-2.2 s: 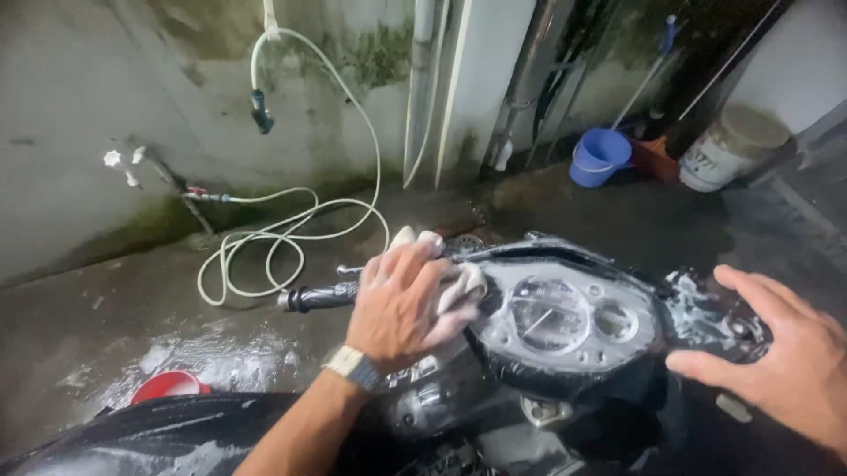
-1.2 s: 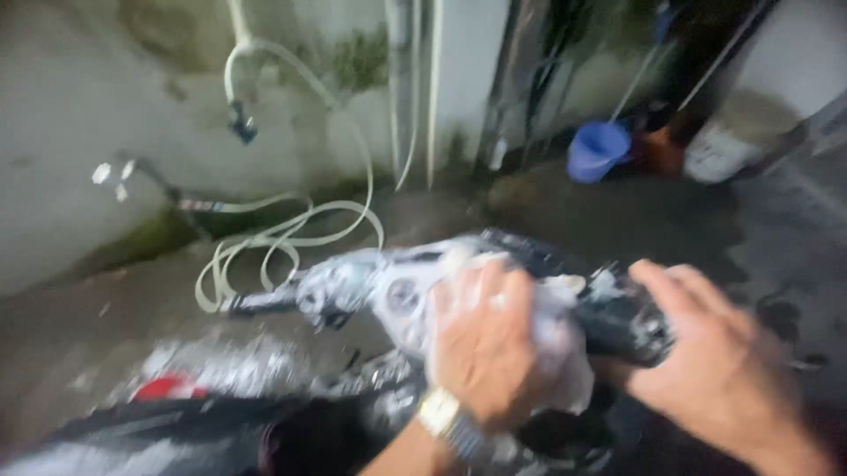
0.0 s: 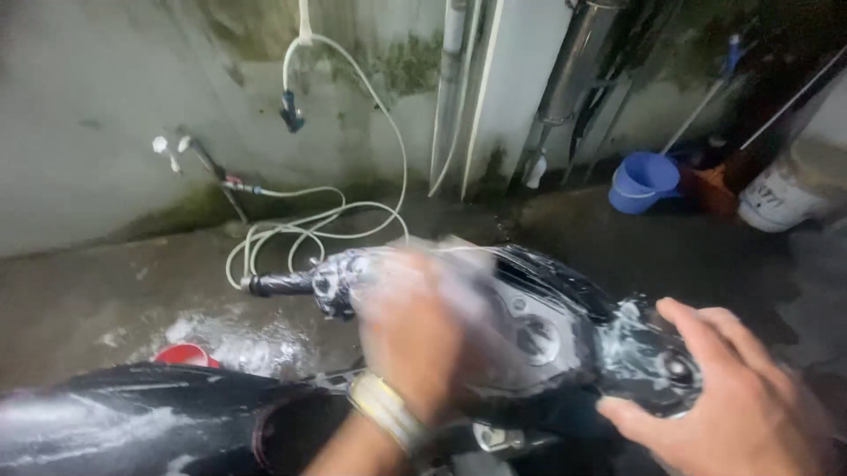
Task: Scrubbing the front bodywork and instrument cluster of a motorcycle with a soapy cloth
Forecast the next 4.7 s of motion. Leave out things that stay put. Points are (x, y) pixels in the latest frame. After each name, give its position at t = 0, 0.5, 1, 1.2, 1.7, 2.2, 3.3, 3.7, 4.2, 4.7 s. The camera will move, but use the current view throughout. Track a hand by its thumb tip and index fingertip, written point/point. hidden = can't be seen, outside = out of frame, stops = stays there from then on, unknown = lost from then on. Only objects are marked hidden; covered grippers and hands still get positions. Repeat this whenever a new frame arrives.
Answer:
soapy beige cloth: (453, 301) (407, 271) (567, 367) (383, 256) (599, 344) (606, 338) (771, 441) (816, 437) (716, 402) (696, 380)
motorcycle handlebar with instrument cluster: (482, 323) (469, 323) (464, 324) (475, 328) (460, 309) (469, 308) (473, 319) (480, 319) (478, 325) (471, 325)
left hand: (435, 302)/(411, 249) (393, 291)/(388, 258) (586, 390)/(534, 339) (392, 248)/(376, 222) (632, 320)/(628, 247) (480, 324)/(487, 238) (471, 308)/(481, 242) (478, 305)/(488, 238) (472, 309)/(485, 243) (470, 311)/(481, 243)
right hand: (609, 409)/(666, 301) (602, 410)/(658, 307) (623, 418)/(659, 310) (608, 416)/(665, 315) (570, 464)/(678, 304) (621, 349)/(655, 291) outside/(815, 414) outside (654, 446)/(786, 387) outside/(732, 355)

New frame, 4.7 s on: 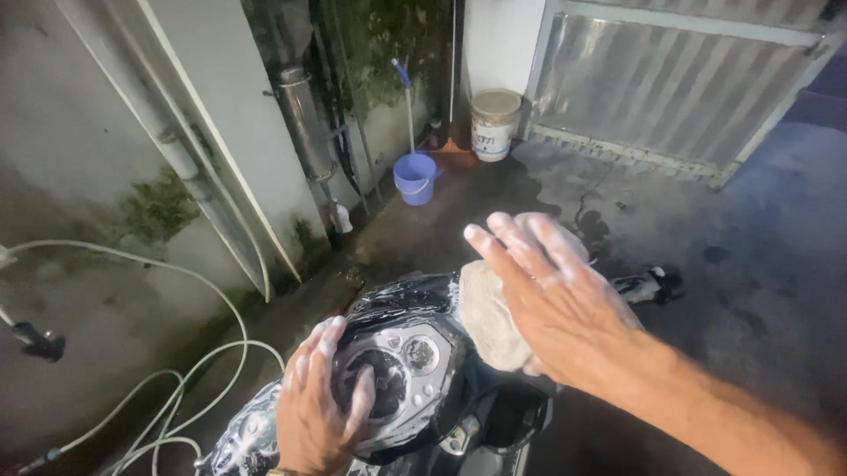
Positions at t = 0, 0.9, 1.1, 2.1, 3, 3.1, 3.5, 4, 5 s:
soapy beige cloth: (510, 299) (560, 289) (564, 284) (457, 316) (441, 295) (401, 357) (404, 373) (460, 293) (432, 304)
left hand: (369, 375)/(338, 323) (366, 374)/(337, 324) (364, 376)/(336, 324) (362, 376)/(335, 324) (348, 376)/(333, 326) (344, 374)/(333, 325) (345, 375)/(334, 328) (348, 374)/(335, 326) (378, 398)/(368, 339)
right hand: (535, 372)/(511, 274) (535, 313)/(543, 268) (555, 310)/(547, 265) (395, 331)/(404, 322) (437, 330)/(412, 299) (373, 382)/(368, 366) (386, 405)/(367, 392) (452, 330)/(453, 289) (422, 343)/(419, 302)

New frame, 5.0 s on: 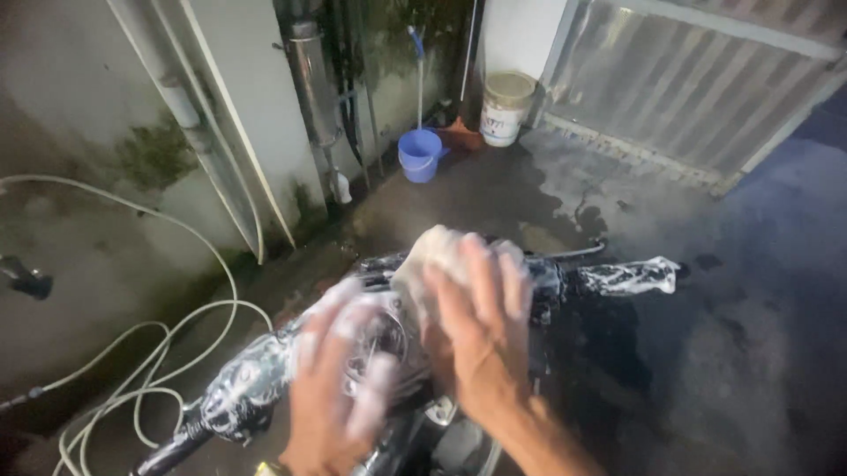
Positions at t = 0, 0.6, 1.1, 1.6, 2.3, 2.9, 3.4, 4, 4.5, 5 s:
soapy beige cloth: (443, 275) (443, 361) (348, 357) (402, 350) (294, 321) (241, 378) (295, 430) (424, 354) (435, 276) (544, 266)
motorcycle handlebar with instrument cluster: (379, 352) (384, 356) (375, 356) (362, 360) (370, 358) (365, 367) (358, 366) (362, 359) (367, 361) (369, 360)
left hand: (384, 361)/(377, 302) (474, 408)/(447, 320) (377, 384)/(335, 326) (438, 371)/(413, 315) (318, 310)/(308, 318) (264, 369)/(242, 350) (318, 412)/(290, 419) (439, 362)/(407, 326) (481, 282)/(447, 245) (378, 325)/(339, 279)
right hand: (430, 313)/(431, 271) (512, 348)/(490, 235) (485, 347)/(445, 277) (478, 327)/(442, 282) (479, 322)/(442, 276) (481, 326)/(437, 277) (471, 328)/(433, 277) (496, 335)/(437, 258) (577, 354)/(560, 214) (541, 276)/(525, 287)

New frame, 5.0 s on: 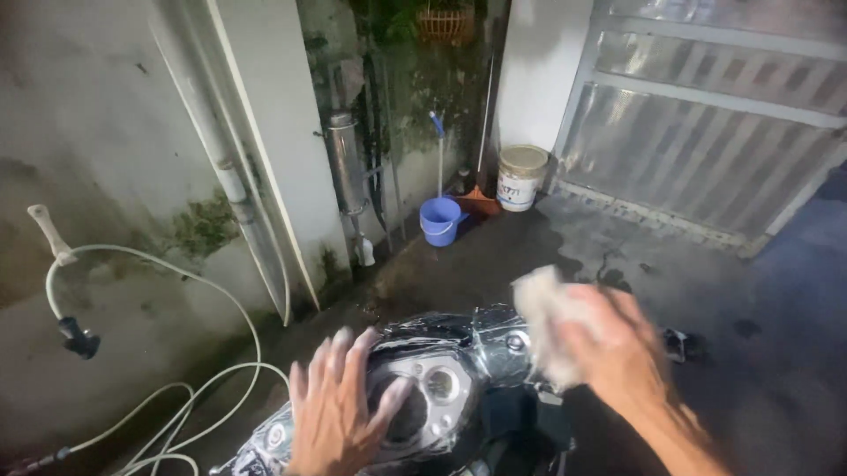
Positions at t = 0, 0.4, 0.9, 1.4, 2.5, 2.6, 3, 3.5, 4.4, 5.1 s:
soapy beige cloth: (553, 325) (567, 363) (477, 339) (594, 347) (564, 340) (580, 343) (574, 339) (576, 340) (601, 358) (470, 344)
left hand: (404, 377)/(369, 332) (389, 378)/(356, 352) (384, 379)/(354, 353) (388, 378)/(358, 355) (375, 379)/(351, 356) (373, 379)/(351, 357) (369, 371)/(354, 350) (365, 374)/(352, 360) (350, 377)/(349, 363) (349, 379)/(349, 362)
right hand: (551, 334)/(537, 345) (598, 376)/(591, 342) (497, 354)/(505, 319) (611, 342)/(614, 308) (568, 337)/(570, 302) (579, 323)/(587, 295) (576, 319)/(586, 296) (573, 316)/(585, 300) (613, 354)/(637, 322) (467, 366)/(475, 334)

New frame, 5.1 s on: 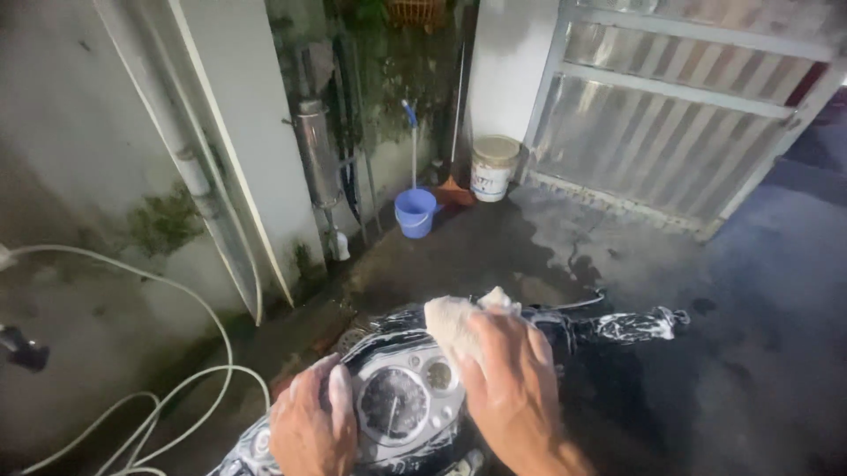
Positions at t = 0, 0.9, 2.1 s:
soapy beige cloth: (466, 328) (442, 427) (522, 326)
right hand: (464, 351)/(471, 317) (464, 420)/(453, 399) (517, 299)/(520, 274)

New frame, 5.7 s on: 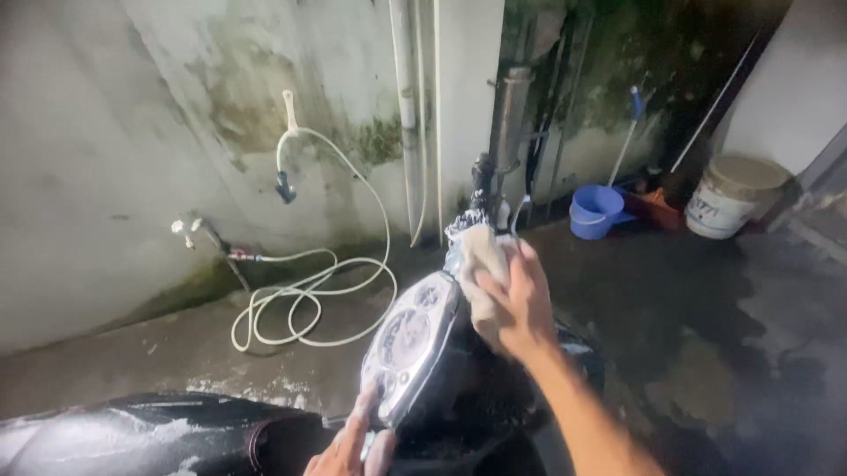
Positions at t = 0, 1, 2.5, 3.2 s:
soapy beige cloth: (484, 280) (483, 356) (499, 371) (437, 341)
left hand: (385, 431)/(373, 376) (452, 435)/(383, 355) (414, 392)/(408, 380) (369, 379)/(351, 359)
right hand: (504, 265)/(490, 254) (488, 325)/(505, 289) (503, 373)/(535, 347) (440, 323)/(457, 280)

